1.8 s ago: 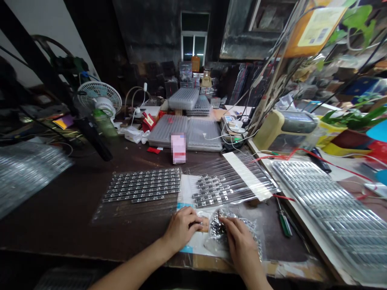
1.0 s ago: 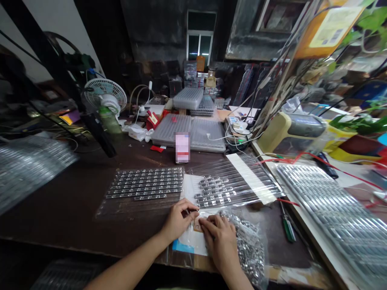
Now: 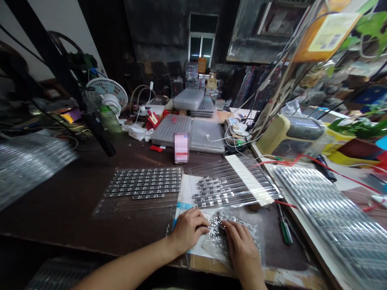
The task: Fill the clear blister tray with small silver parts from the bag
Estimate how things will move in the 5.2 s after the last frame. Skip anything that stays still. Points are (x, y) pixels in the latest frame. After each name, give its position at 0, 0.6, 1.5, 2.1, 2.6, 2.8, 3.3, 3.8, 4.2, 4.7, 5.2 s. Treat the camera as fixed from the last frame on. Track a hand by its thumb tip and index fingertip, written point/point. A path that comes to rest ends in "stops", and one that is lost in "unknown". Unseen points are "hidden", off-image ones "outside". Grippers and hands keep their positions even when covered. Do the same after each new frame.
small silver part: hidden hidden (190, 189) (200, 222) (200, 223) (195, 208) (194, 209) hidden hidden hidden hidden
left hand: (208, 229)/(211, 227) (183, 196)/(184, 196) (191, 191)/(194, 189) (199, 222)/(204, 221) (200, 224)/(204, 224) (195, 210)/(198, 210) (194, 209)/(197, 209) (202, 208)/(204, 208) (208, 228)/(211, 226) (204, 219)/(208, 219) (169, 192)/(171, 192)
right hand: (227, 231)/(222, 223) (205, 224)/(205, 226) (231, 236)/(219, 228) (227, 227)/(220, 220) (219, 226)/(216, 224) (205, 223)/(205, 225) (219, 229)/(208, 216) (224, 230)/(220, 226) (224, 230)/(222, 226) (222, 230)/(218, 225) (202, 224)/(199, 221)

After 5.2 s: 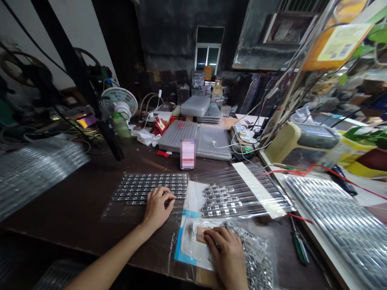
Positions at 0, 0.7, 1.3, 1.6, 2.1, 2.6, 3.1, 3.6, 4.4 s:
small silver part: hidden (201, 189) (206, 234) (206, 235) (200, 217) (204, 220) hidden hidden hidden
left hand: (175, 199)/(177, 199) (200, 190)/(203, 189) (204, 232)/(209, 232) (206, 235)/(210, 234) (200, 219)/(203, 219) (203, 221)/(206, 221) (216, 241)/(218, 239) (210, 228)/(212, 227) (208, 208)/(206, 208)
right hand: (209, 235)/(206, 232) (241, 252)/(227, 240) (232, 242)/(229, 236) (232, 242)/(228, 236) (211, 234)/(210, 235) (237, 249)/(221, 234) (233, 244)/(230, 244) (233, 243)/(227, 234) (218, 238)/(210, 228)

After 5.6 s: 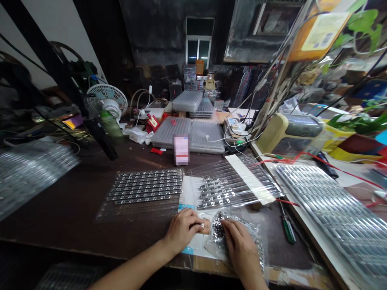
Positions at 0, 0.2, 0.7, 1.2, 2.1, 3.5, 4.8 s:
small silver part: (202, 226) (202, 225) (198, 214) hidden hidden hidden hidden
small silver part: hidden hidden hidden hidden hidden (196, 200) (201, 220)
left hand: (201, 225)/(205, 224) (201, 226)/(205, 225) (196, 214)/(199, 212) (204, 216)/(207, 215) (210, 229)/(212, 227) (194, 201)/(197, 198) (200, 219)/(204, 219)
right hand: (226, 228)/(221, 222) (223, 228)/(218, 224) (202, 222)/(199, 220) (225, 234)/(222, 228) (225, 231)/(223, 226) (234, 237)/(221, 226) (211, 225)/(210, 225)

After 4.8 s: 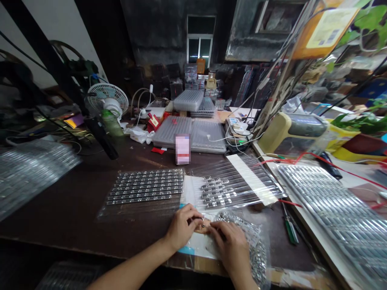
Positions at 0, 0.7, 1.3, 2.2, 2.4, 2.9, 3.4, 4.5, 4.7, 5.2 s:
small silver part: (202, 221) (201, 213) hidden hidden hidden hidden hidden hidden hidden hidden
small silver part: hidden hidden hidden hidden hidden (198, 186) (196, 207) (203, 224) (203, 225) (200, 214)
left hand: (201, 220)/(205, 219) (199, 213)/(203, 213) (212, 230)/(214, 228) (174, 194)/(177, 194) (183, 191)/(185, 190) (195, 186)/(197, 184) (195, 209)/(197, 206) (202, 225)/(207, 223) (203, 225)/(207, 224) (199, 214)/(202, 215)
right hand: (212, 226)/(211, 226) (232, 240)/(220, 229) (226, 231)/(223, 229) (210, 227)/(208, 228) (205, 226)/(204, 227) (205, 226)/(201, 224) (206, 227)/(201, 223) (229, 230)/(225, 226) (229, 230)/(225, 227) (208, 225)/(206, 224)

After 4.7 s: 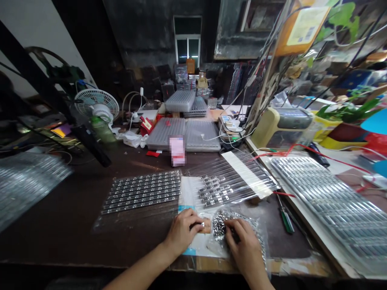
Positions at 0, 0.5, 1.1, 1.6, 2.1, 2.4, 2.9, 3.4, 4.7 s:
small silver part: (203, 224) (198, 214) (198, 211) hidden hidden hidden hidden hidden hidden
left hand: (202, 224)/(206, 223) (197, 214)/(201, 215) (197, 212)/(200, 211) (211, 228)/(214, 225) (209, 226)/(213, 225) (184, 197)/(185, 195) (178, 195)/(180, 196) (204, 188)/(204, 190) (202, 225)/(206, 224)
right hand: (228, 227)/(224, 224) (207, 224)/(205, 224) (232, 234)/(220, 225) (228, 229)/(225, 225) (228, 229)/(226, 226) (220, 229)/(216, 224) (203, 223)/(199, 222) (233, 237)/(223, 227) (224, 229)/(219, 224)

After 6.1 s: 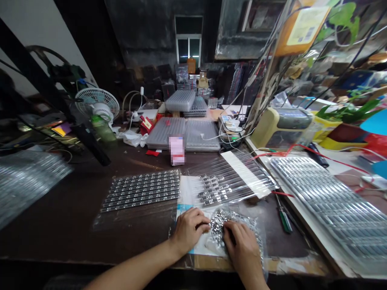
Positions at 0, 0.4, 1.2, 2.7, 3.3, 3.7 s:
left hand: (209, 226)/(212, 224) (209, 227)/(212, 226) (184, 194)/(186, 194) (200, 222)/(204, 222) (199, 220)/(203, 218) (201, 223)/(204, 222)
right hand: (226, 228)/(224, 227) (228, 229)/(223, 226) (202, 222)/(198, 220) (222, 223)/(220, 225) (208, 220)/(210, 222) (213, 220)/(212, 221)

